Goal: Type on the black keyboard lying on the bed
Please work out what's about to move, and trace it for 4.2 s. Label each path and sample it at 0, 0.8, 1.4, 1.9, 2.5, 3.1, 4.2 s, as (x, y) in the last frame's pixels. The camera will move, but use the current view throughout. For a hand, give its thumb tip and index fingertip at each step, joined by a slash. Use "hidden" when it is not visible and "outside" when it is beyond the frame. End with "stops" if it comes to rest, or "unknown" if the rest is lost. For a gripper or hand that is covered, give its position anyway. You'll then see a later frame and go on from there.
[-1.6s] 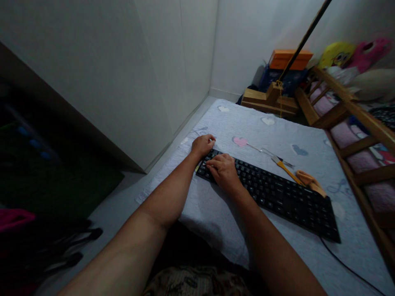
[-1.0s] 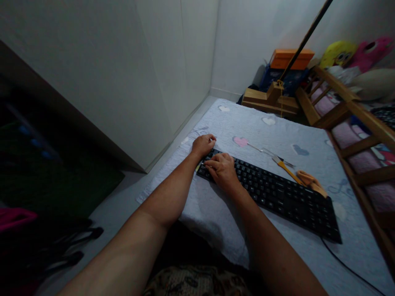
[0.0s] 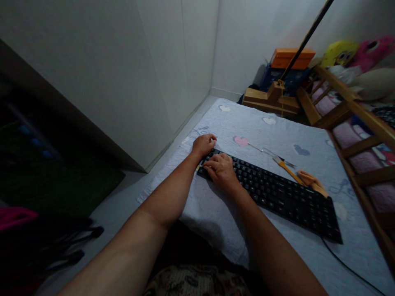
right hand: (204, 166)/(202, 167) (204, 166)/(202, 167) (205, 164)/(204, 167) (204, 166)/(201, 169) (208, 166)/(206, 170) (210, 167)/(208, 171) (217, 167)/(215, 171)

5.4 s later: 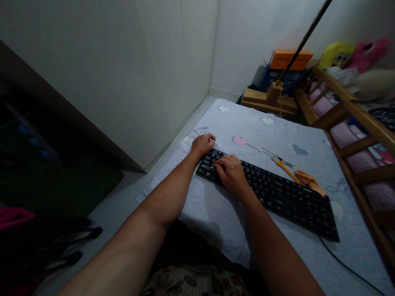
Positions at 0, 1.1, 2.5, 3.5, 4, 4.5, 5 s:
right hand: (216, 165)/(214, 168) (215, 164)/(213, 167) (211, 164)/(208, 166) (204, 166)/(201, 166) stops

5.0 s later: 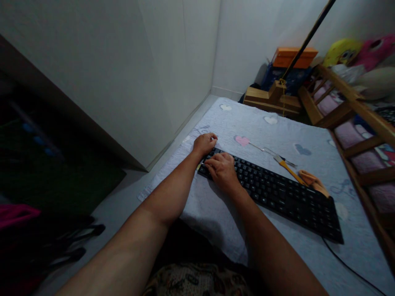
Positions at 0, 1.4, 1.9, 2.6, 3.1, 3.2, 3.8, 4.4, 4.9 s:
right hand: (206, 164)/(203, 165) (212, 166)/(210, 169) (216, 166)/(213, 171) (218, 165)/(216, 169) (217, 166)/(215, 170) (217, 166)/(215, 171) (218, 163)/(216, 167) stops

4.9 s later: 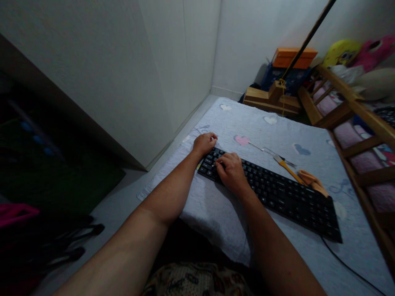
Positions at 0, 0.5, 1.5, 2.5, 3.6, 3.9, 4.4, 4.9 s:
right hand: (217, 163)/(214, 166) (212, 163)/(208, 165) (212, 163)/(209, 165) (207, 164)/(202, 165) (207, 166)/(204, 169) (212, 166)/(210, 171) (217, 166)/(214, 171) (218, 164)/(215, 168)

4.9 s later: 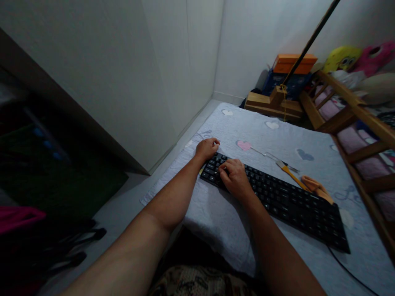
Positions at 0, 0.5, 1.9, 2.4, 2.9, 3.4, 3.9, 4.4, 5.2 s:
right hand: (221, 169)/(218, 173) (219, 171)/(217, 175) (211, 172)/(207, 174) (207, 173)/(204, 174) (204, 175)/(202, 176) (206, 173)/(203, 175) (205, 173)/(204, 176) stops

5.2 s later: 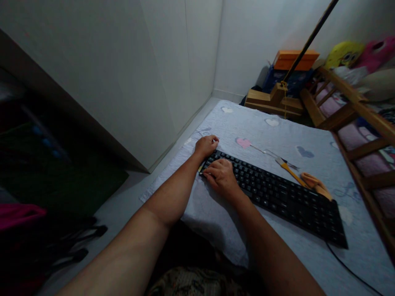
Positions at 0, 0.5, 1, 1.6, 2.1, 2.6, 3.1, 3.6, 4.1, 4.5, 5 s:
right hand: (204, 173)/(201, 175) (208, 173)/(206, 177) (208, 173)/(205, 176) (212, 174)/(209, 178) (213, 171)/(211, 175) (212, 172)/(209, 177) (213, 170)/(211, 174) (211, 169)/(209, 172) stops

